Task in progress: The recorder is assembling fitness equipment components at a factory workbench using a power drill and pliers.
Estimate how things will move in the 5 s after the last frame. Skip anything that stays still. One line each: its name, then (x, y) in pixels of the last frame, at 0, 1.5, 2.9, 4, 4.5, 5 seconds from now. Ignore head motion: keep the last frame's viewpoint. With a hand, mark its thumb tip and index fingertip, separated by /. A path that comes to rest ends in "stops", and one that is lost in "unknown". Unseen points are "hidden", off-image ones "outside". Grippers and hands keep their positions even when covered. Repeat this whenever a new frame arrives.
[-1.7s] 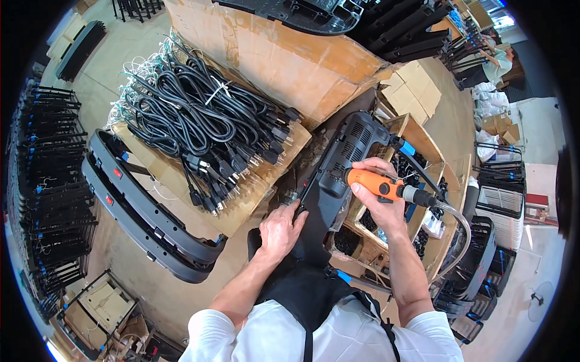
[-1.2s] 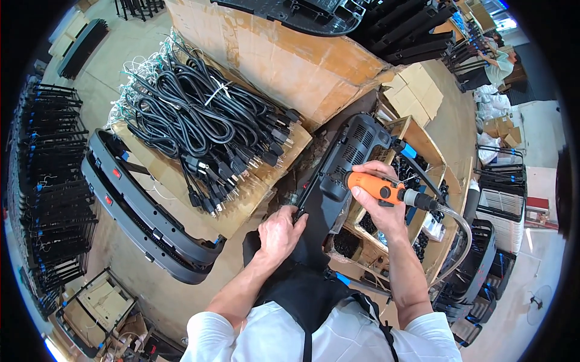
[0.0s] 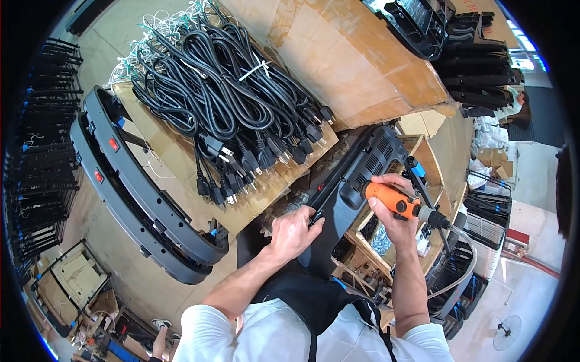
orange pneumatic screwdriver: (399, 203) (397, 201) (395, 198) (384, 186) (417, 244) (391, 306)
handful of small black screws: hidden hidden hidden hidden (266, 258) (318, 299)
left hand: (321, 222)/(311, 214) (322, 223)/(311, 216) (322, 223)/(311, 215) (296, 246)/(286, 225) (265, 248)/(271, 243) (320, 288)/(326, 288)
right hand: (371, 202)/(384, 179) (368, 200)/(378, 177) (366, 198)/(376, 179) (359, 188)/(367, 164) (392, 243)/(408, 217) (378, 309)/(389, 290)

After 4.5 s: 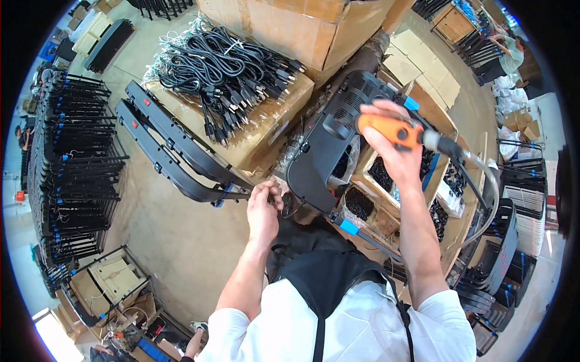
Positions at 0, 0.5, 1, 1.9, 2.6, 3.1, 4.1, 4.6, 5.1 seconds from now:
orange pneumatic screwdriver: (399, 132) (412, 241) (404, 259) (363, 257) (350, 238) (357, 239) (328, 217) stops
handful of small black screws: (271, 198) (331, 247) (332, 244) (321, 231) (310, 233) (311, 229) (304, 229) (301, 227) (298, 225)
left hand: (268, 187)/(274, 183) (330, 232)/(339, 233) (338, 231)/(344, 235) (325, 214)/(334, 220) (317, 216)/(324, 221) (318, 211)/(323, 220) (308, 209)/(316, 219) (305, 209)/(309, 215) (300, 208)/(311, 209)
right hand: (366, 132)/(375, 106) (396, 244)/(404, 220) (386, 259)/(400, 238) (344, 253)/(358, 236) (332, 234)/(337, 220) (335, 237)/(343, 216) (309, 217)/(314, 197) (310, 218)/(312, 200) (311, 218)/(313, 203)

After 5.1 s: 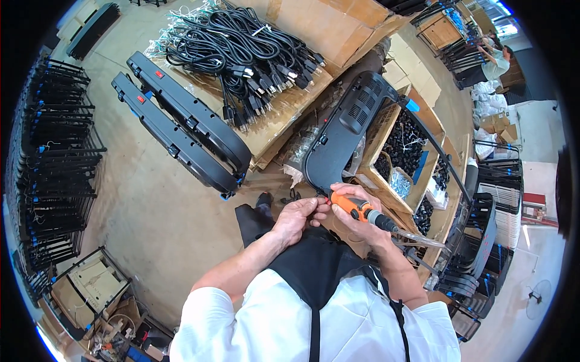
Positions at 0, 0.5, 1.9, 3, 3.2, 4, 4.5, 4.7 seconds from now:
orange pneumatic screwdriver: (354, 207) (353, 204) (368, 167) (348, 157) (354, 156) (443, 141) (446, 105) (438, 95)
handful of small black screws: (312, 217) (309, 215) (322, 185) (304, 196) (304, 192) (380, 145) (397, 133) (391, 142)
left hand: (314, 200)/(325, 201) (310, 194)/(317, 204) (321, 166)/(332, 167) (308, 176)/(315, 186) (305, 169)/(314, 177) (381, 128)/(386, 132) (396, 118)/(403, 123) (392, 129)/(397, 133)
right hand: (337, 209)/(339, 194) (334, 206)/(338, 186) (345, 170)/(354, 145) (327, 161)/(331, 146) (332, 161)/(337, 142) (429, 142)/(433, 125) (435, 102)/(438, 92) (426, 92)/(429, 83)

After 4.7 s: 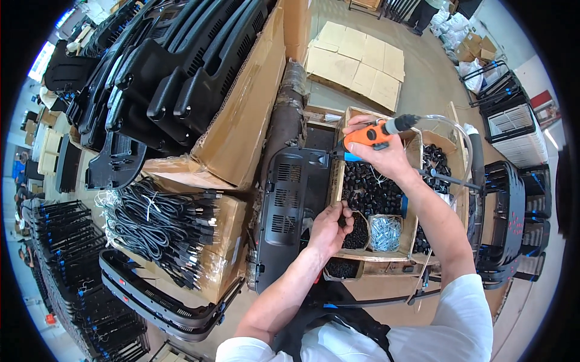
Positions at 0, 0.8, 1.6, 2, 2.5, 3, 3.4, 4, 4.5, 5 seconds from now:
orange pneumatic screwdriver: (372, 135) (363, 130) (347, 130) (355, 141) (356, 141) (359, 142) (379, 131) (351, 139) (323, 121) (314, 120)
handful of small black screws: (342, 220) (331, 219) (335, 209) (332, 205) (332, 200) (330, 192) (328, 187) (319, 171) (335, 199) (326, 202)
left hand: (338, 202)/(346, 203) (328, 202)/(334, 200) (331, 191)/(338, 191) (325, 185)/(335, 188) (324, 183)/(333, 182) (323, 173)/(332, 175) (318, 168)/(328, 170) (305, 154)/(314, 153) (329, 184)/(339, 183) (324, 195)/(337, 197)
right hand: (351, 147)/(353, 124) (345, 144)/(346, 122) (334, 149)/(332, 133) (340, 154)/(337, 138) (340, 155)/(339, 141) (343, 156)/(338, 138) (357, 144)/(358, 120) (331, 155)/(328, 129) (309, 141)/(306, 120) (306, 140)/(301, 127)

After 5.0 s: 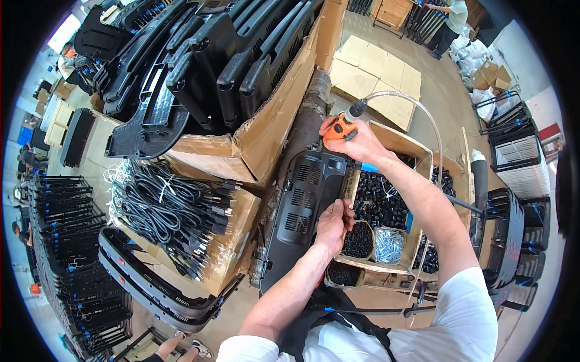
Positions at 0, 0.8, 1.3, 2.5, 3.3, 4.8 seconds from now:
orange pneumatic screwdriver: (340, 128) (351, 139) (352, 167) (307, 146) (373, 216) (380, 278)
black treadmill frame with vented cover: (295, 221) (295, 221) (295, 221) (295, 221) (295, 221) (281, 224)
handful of small black screws: (340, 207) (326, 210) (316, 192) hidden (309, 268) hidden
left hand: (338, 201)/(350, 204) (319, 190)/(328, 192) (301, 174)/(310, 178) (318, 246)/(327, 241) (308, 256)/(318, 255) (351, 299)/(333, 297)
right hand: (331, 145)/(327, 132) (334, 155)/(330, 133) (333, 184)/(328, 156) (296, 166)/(293, 149) (346, 220)/(355, 191) (360, 310)/(357, 314)

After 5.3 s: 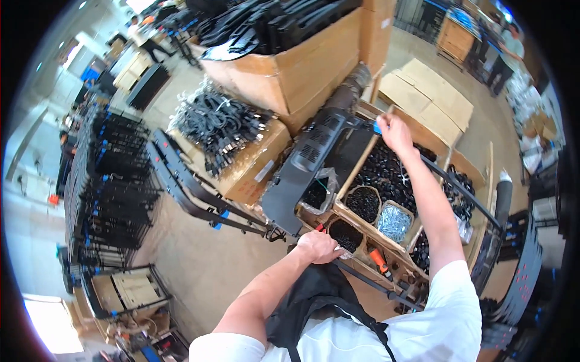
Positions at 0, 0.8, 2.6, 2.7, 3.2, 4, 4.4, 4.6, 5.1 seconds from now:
black treadmill frame with vented cover: (302, 165) (312, 158) (137, 184) (161, 196) (198, 193) (202, 174) (215, 166) (216, 160) (195, 171)
left hand: (342, 253)/(327, 252) (346, 250)/(332, 249) (138, 212)/(141, 206) (145, 204)/(146, 198) (172, 179)/(172, 175) (226, 294)/(225, 300) (192, 241)/(198, 242) (170, 195)/(189, 187) (175, 192)/(189, 183)
right hand: (379, 118)/(383, 118) (373, 110)/(378, 126) (204, 290)/(203, 274) (222, 282)/(223, 272) (232, 249)/(234, 242) (228, 239)/(237, 233) (240, 225)/(246, 220) (245, 223)/(249, 218) (247, 228)/(254, 228)

